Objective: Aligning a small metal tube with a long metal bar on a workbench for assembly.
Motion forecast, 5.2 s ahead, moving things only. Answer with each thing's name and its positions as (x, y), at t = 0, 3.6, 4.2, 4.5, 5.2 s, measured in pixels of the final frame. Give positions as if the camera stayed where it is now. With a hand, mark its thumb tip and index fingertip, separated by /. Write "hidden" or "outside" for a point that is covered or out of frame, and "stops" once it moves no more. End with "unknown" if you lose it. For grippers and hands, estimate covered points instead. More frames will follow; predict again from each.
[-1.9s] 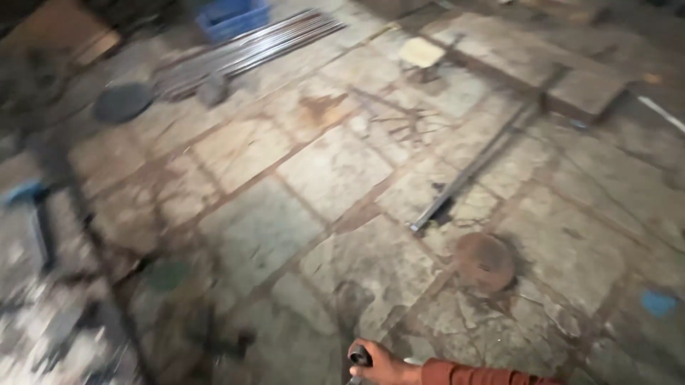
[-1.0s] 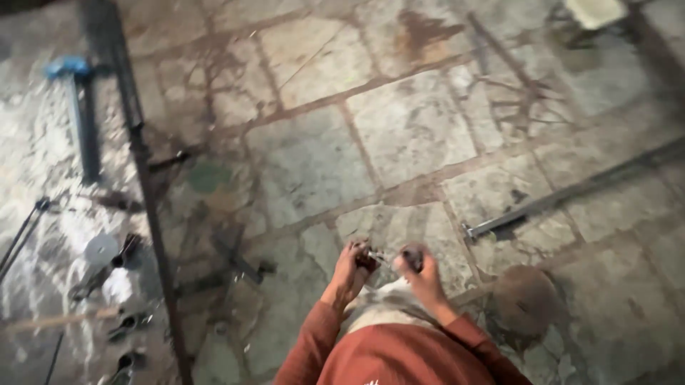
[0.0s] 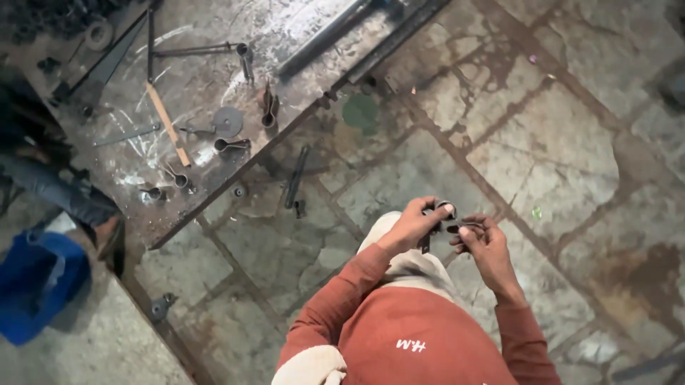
small metal loop clamp: (437, 219) outside outside outside outside
left hand: (449, 208)/(449, 214) outside outside outside outside

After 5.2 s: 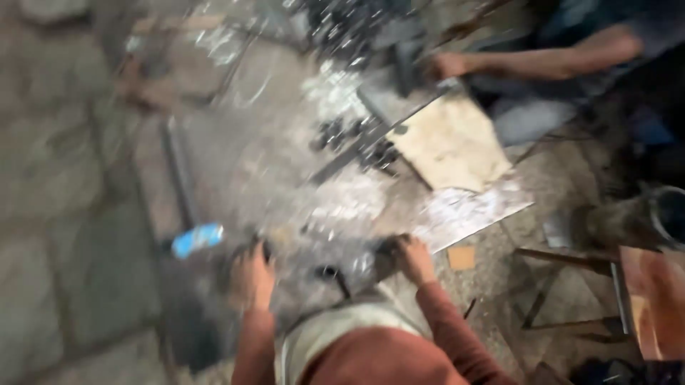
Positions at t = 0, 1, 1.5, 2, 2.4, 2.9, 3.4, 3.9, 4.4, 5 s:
small metal loop clamp: (262, 251) (263, 257) (308, 259) (329, 260) (330, 261) stops
left hand: (275, 260)/(261, 243) (265, 274)/(258, 273) (313, 266)/(307, 267) (337, 274)/(329, 273) (336, 273)/(329, 273) (335, 271)/(316, 260) (334, 273)/(321, 261) (334, 274)/(322, 263) (334, 275)/(320, 265) (322, 276)/(317, 267)
right hand: (395, 252)/(394, 240) (404, 248)/(402, 238) (397, 251)/(396, 245) (397, 253)/(395, 244) (395, 254)/(395, 243) (344, 247)/(333, 244) (346, 247)/(333, 249) (349, 248)/(332, 249) (370, 246)/(371, 223) (385, 256)/(390, 242)

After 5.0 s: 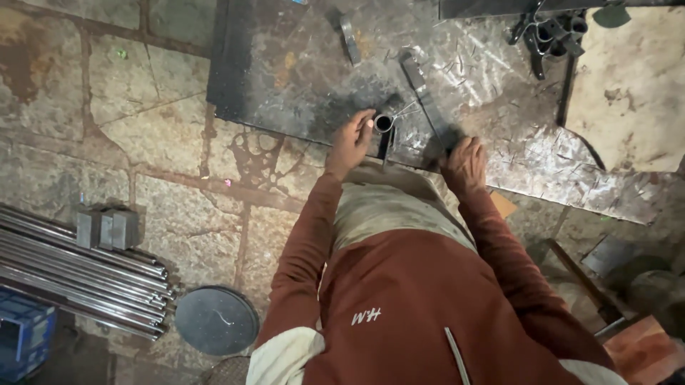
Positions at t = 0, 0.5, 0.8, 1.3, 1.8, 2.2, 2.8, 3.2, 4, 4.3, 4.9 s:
small metal loop clamp: (387, 121) (384, 120) (384, 120) (384, 120) (384, 120) (384, 120) (404, 112) (393, 115) (392, 117) (412, 106) (400, 113)
long flat metal bar: (432, 115) (404, 144) (389, 140) (380, 134) (380, 143) (378, 138) (445, 134) (455, 164) (423, 141) (479, 147) (476, 162)
left hand: (371, 123)/(373, 111) (326, 122)/(334, 118) (297, 121)/(307, 118) (304, 124)/(312, 120) (314, 124)/(319, 119) (320, 128)/(323, 122) (409, 119)/(403, 98) (394, 115)/(393, 111) (377, 108)/(375, 102) (413, 113)/(415, 92) (410, 105)/(402, 86)
right hand: (443, 153)/(460, 143) (417, 172)/(422, 156) (406, 172)/(408, 157) (402, 166)/(401, 159) (399, 174)/(403, 162) (403, 176)/(404, 162) (444, 175)/(451, 169) (458, 204)/(461, 200) (435, 181)/(439, 167) (470, 178)/(465, 182) (469, 193)/(467, 196)

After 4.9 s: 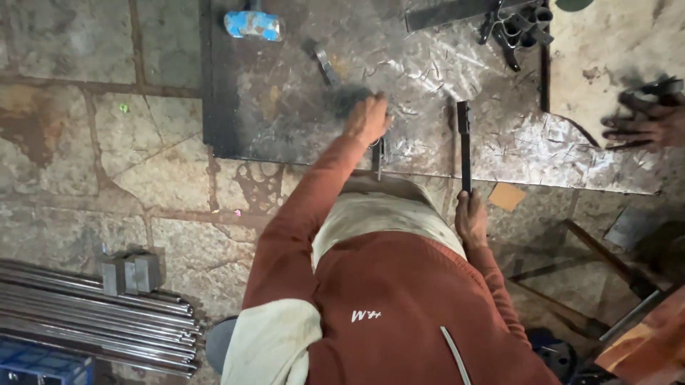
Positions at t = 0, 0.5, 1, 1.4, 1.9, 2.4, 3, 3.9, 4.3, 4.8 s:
long flat metal bar: (466, 160) (467, 163) (470, 163) (465, 159) (465, 137) (463, 135) (460, 127) (467, 130) stops
left hand: (391, 117)/(381, 101) (393, 126)/(391, 108) (397, 132)/(402, 117) (377, 133)/(393, 126) (371, 135)/(386, 117) (372, 137)/(384, 120) (370, 137)/(383, 121) (374, 141)/(391, 128) stops
right hand: (464, 192)/(463, 195) (466, 194)/(465, 199) (471, 195)/(470, 196) (485, 190)/(484, 189) (492, 145)/(492, 137) (486, 144)/(482, 132) (488, 138)/(484, 125) (485, 136)/(474, 124) (483, 142)/(473, 127) (479, 137)/(471, 128)

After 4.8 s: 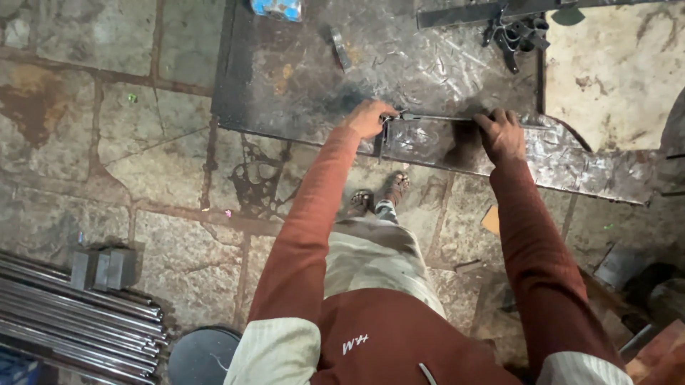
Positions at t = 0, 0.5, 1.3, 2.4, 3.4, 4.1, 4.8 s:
long flat metal bar: (469, 121) (472, 122) (468, 119) (464, 113) (471, 138) (450, 171) (441, 159)
left hand: (377, 122)/(398, 111) (387, 141)/(398, 113) (376, 147)/(396, 110) (379, 146)/(396, 110) (388, 147)/(401, 118) (388, 141)/(396, 110) (470, 170)/(459, 169)
right hand: (482, 125)/(476, 117) (474, 141)/(483, 117) (486, 168)/(507, 112) (509, 114)/(518, 107) (490, 167)/(509, 134) (456, 200)/(477, 190) (467, 194)/(481, 212)

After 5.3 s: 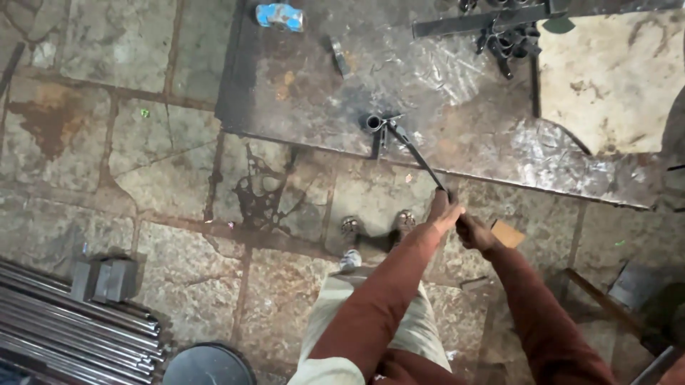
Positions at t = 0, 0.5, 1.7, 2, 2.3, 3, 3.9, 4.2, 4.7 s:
small metal loop clamp: (379, 123) (379, 123) (379, 123) (379, 123) (370, 114) hidden (369, 96) (349, 86) (361, 89)
long flat metal bar: (430, 172) (396, 194) (400, 164) (420, 191) (428, 202) (434, 194) (435, 186) stops
left hand: (464, 201)/(452, 193) (398, 223)/(392, 219) (414, 202)/(409, 197) (361, 162)/(358, 163) (364, 92)/(351, 103) (376, 94)/(374, 96) (367, 67)/(364, 74) (353, 94)/(346, 77) (363, 104)/(356, 85)
right hand: (462, 209)/(466, 228) (390, 243)/(380, 254) (412, 210)/(404, 219) (433, 245)/(426, 251) (439, 260)/(432, 267) (451, 250)/(446, 259) (458, 239)/(454, 249) stops

